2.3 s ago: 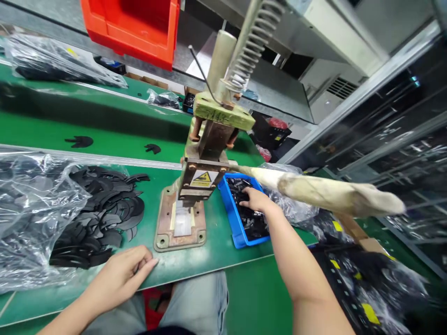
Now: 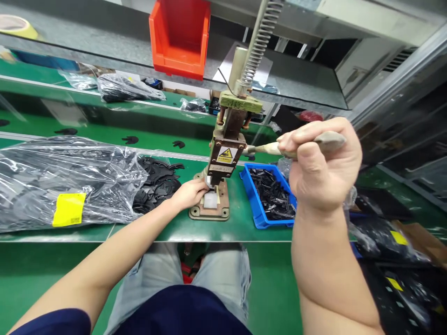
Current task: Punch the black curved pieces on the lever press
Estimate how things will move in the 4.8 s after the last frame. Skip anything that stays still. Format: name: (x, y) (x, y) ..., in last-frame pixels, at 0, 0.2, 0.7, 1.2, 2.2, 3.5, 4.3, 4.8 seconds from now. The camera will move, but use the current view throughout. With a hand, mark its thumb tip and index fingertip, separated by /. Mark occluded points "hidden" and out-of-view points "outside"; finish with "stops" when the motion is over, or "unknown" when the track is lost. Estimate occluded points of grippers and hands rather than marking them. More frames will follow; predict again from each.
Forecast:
tape-wrapped press lever: (293, 147) (286, 160) (256, 187) stops
black curved piece: hidden hidden hidden (181, 169) (205, 183) (210, 184) stops
black curved piece: hidden hidden hidden hidden hidden hidden (187, 172) (195, 183)
left hand: (207, 190)/(209, 192) (207, 190)/(210, 192) (194, 175)/(196, 175) (181, 172)/(181, 168) (210, 185)/(202, 187) (214, 187)/(209, 187) (187, 177)/(186, 172) (193, 185)/(198, 178)
right hand: (311, 145)/(304, 132) (283, 162)/(281, 171) (250, 212)/(252, 221) stops

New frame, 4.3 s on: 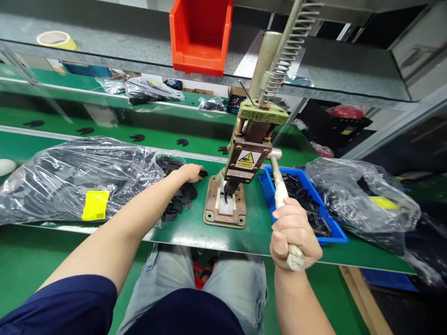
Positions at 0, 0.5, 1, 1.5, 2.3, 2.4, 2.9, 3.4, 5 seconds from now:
tape-wrapped press lever: (282, 198) (281, 196) (281, 196) (281, 196) (352, 154) stops
small black clip: hidden hidden hidden hidden hidden (229, 212) (230, 225) hidden hidden
black curved piece: (226, 193) (226, 193) (226, 193) (226, 193) (220, 204) (224, 211) (224, 223) (223, 219) hidden
black curved piece: (202, 174) (209, 188) (214, 188) (218, 188) (209, 202) (213, 209) (214, 220) (216, 230) hidden
left hand: (202, 179)/(201, 174) (208, 189)/(213, 182) (219, 191)/(214, 191) (224, 191)/(212, 190) (218, 199)/(205, 203) (220, 206)/(207, 209) (227, 220)/(214, 219) (223, 216)/(210, 223) (209, 231)/(203, 236)
right hand: (275, 229)/(276, 240) (274, 230)/(276, 240) (274, 229)/(276, 240) (274, 230)/(276, 240) (249, 204)/(255, 193) (227, 217)/(231, 208) (223, 225)/(221, 223) (222, 231)/(218, 229) unknown

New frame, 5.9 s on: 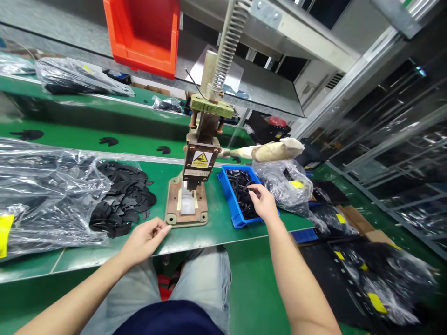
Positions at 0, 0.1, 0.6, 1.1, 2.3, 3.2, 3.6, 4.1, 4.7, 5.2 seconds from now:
tape-wrapped press lever: (265, 152) (265, 152) (265, 152) (265, 152) (228, 186) stops
small black clip: (251, 189) (244, 200) (200, 232) (197, 238) (186, 191) hidden hidden hidden hidden hidden
black curved piece: hidden hidden hidden hidden hidden (136, 166) (156, 171) (183, 188) (184, 189) (186, 192)
left hand: (169, 229)/(164, 235) (171, 229)/(167, 235) (194, 242)/(195, 233) (194, 244)/(195, 235) (179, 196)/(186, 195) (133, 174)/(136, 166) (159, 171)/(151, 176) (187, 190)/(180, 191) (189, 192)/(184, 192) (146, 176)/(146, 175)
right hand: (248, 191)/(247, 189) (245, 198)/(245, 195) (209, 231)/(207, 227) (205, 234)/(204, 231) (225, 213)/(229, 222) stops

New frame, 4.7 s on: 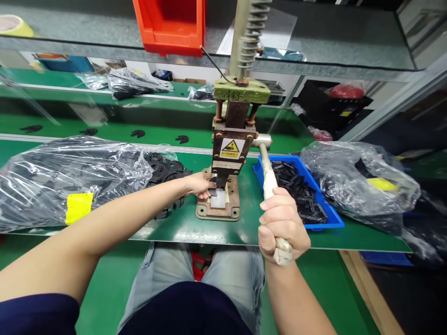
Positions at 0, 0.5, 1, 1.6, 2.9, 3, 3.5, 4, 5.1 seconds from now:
tape-wrapped press lever: (270, 186) (269, 182) (270, 183) (269, 184) (267, 184) (267, 184) (267, 183) (266, 181) (343, 130)
black curved piece: (215, 183) (216, 186) (216, 186) (216, 186) (216, 186) (216, 186) (216, 186) (216, 186) (214, 219)
black curved piece: hidden hidden (186, 169) (188, 170) (208, 182) (207, 181) (208, 181) (209, 185) (198, 219)
left hand: (220, 187)/(215, 186) (180, 168)/(180, 167) (183, 174)/(188, 166) (188, 174)/(186, 172) (214, 183)/(207, 181) (214, 183)/(206, 183) (214, 184)/(205, 184) (216, 184)/(207, 185) (206, 216)/(194, 219)
right hand: (261, 224)/(262, 232) (260, 222)/(263, 232) (259, 220)/(262, 231) (260, 222)/(263, 232) (260, 222)/(262, 232) (260, 222)/(262, 231) (261, 222)/(263, 232) (261, 222)/(263, 231) (205, 220)/(207, 219)

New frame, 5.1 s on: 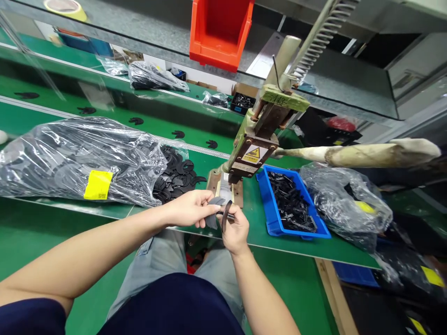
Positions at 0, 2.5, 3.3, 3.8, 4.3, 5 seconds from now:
small black clip: hidden hidden (282, 197) (286, 194) (253, 227) (233, 232)
left hand: (227, 209)/(212, 211) (207, 231)/(200, 235) (207, 233)/(201, 235) (207, 232)/(201, 235) (222, 230)/(223, 224) (228, 238)/(230, 229)
right hand: (218, 214)/(220, 213) (283, 205)/(286, 200) (278, 200)/(282, 195) (282, 192)/(286, 190) (254, 228)/(251, 223) (236, 234)/(234, 229)

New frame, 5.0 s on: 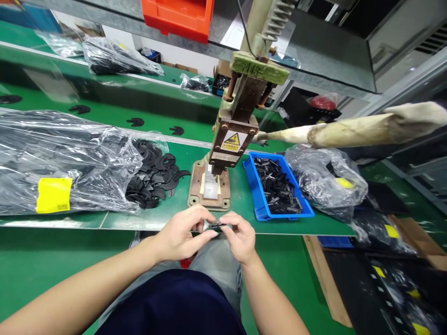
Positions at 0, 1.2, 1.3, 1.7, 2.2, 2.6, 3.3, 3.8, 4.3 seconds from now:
tape-wrapped press lever: (349, 132) (299, 167) (281, 177) (267, 178) stops
small black clip: (218, 226) (212, 178) (212, 178) hidden hidden hidden hidden hidden hidden
black curved piece: (182, 174) (182, 174) (182, 174) (182, 174) (185, 173) (184, 175) (191, 174) (207, 172) (210, 174)
left hand: (212, 233)/(215, 223) (210, 179)/(211, 181) (210, 180)/(211, 182) (184, 165)/(187, 163) (184, 181)/(185, 172) (183, 183)/(185, 172) (199, 172)/(190, 173) (214, 177)/(210, 174) (217, 177)/(213, 176)
right hand: (223, 227)/(220, 222) (303, 178)/(303, 192) (275, 202)/(278, 213) (258, 213)/(260, 222) stops

